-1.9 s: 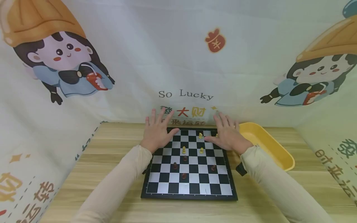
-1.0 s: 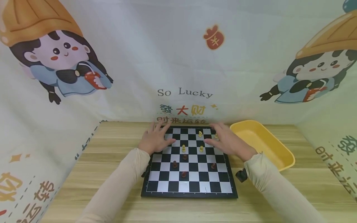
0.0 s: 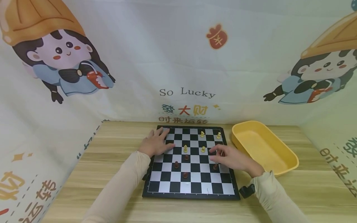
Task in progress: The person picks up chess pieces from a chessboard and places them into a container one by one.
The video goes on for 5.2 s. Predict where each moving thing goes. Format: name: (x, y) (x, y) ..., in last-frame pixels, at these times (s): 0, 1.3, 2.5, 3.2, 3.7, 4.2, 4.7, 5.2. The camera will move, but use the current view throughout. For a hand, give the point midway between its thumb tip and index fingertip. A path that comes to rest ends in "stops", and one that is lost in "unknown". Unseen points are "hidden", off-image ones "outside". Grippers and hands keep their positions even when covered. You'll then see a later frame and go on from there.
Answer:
dark brown chess piece: (215, 167) (216, 166) (215, 164) (225, 151) (232, 143) (241, 133) (248, 127) (250, 127)
right hand: (203, 152) (207, 164) (206, 161) (215, 151) (222, 143) (231, 134) (237, 128) (239, 128)

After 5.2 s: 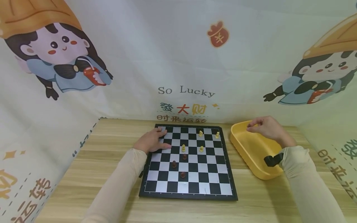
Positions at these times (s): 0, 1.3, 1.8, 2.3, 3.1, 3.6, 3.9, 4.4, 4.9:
dark brown chess piece: (249, 127) (246, 133) (245, 133) hidden hidden hidden hidden (246, 133) (246, 133)
right hand: (238, 128) (234, 133) (234, 133) (234, 133) (229, 127) (216, 130) (206, 135) (194, 146) (184, 157)

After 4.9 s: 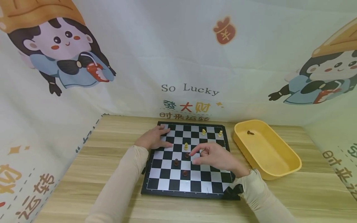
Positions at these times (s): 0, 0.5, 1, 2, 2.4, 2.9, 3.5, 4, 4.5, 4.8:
dark brown chess piece: (185, 173) (185, 173) (185, 173) (185, 173) (186, 172) (189, 169) (204, 164) (219, 153) (236, 140) (241, 135)
right hand: (186, 155) (181, 164) (179, 169) (180, 170) (180, 169) (184, 166) (198, 160) (212, 151) (227, 140) (232, 135)

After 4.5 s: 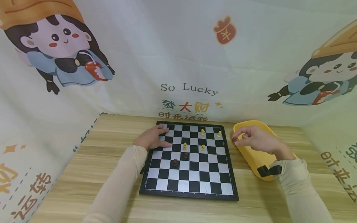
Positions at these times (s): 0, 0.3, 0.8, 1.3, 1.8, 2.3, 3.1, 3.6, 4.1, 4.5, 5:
dark brown chess piece: (235, 140) (240, 135) (246, 131) (248, 129) (245, 132) (243, 133) (244, 137) (240, 137) stops
right hand: (226, 141) (231, 135) (236, 132) (237, 130) (235, 132) (233, 133) (234, 136) (235, 137) (236, 133) (231, 127) (212, 129)

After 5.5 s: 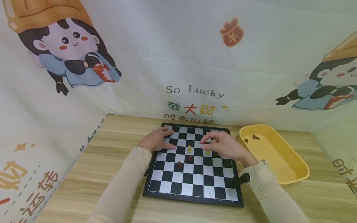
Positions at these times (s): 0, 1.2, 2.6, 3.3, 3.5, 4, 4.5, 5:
dark brown chess piece: (179, 165) (179, 165) (180, 165) (180, 165) (180, 166) (184, 164) (195, 155) (207, 148)
right hand: (196, 143) (175, 159) (175, 163) (175, 164) (174, 166) (178, 163) (189, 155) (200, 148)

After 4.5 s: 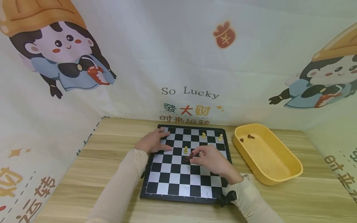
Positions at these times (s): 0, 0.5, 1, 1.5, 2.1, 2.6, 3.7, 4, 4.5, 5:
dark brown chess piece: (191, 156) (203, 148) (218, 140) (231, 134) (244, 127) (248, 129) (247, 138) (247, 139) (244, 142) (244, 142)
right hand: (185, 156) (197, 149) (211, 141) (223, 136) (234, 130) (238, 131) (238, 138) (238, 139) (238, 137) (233, 130)

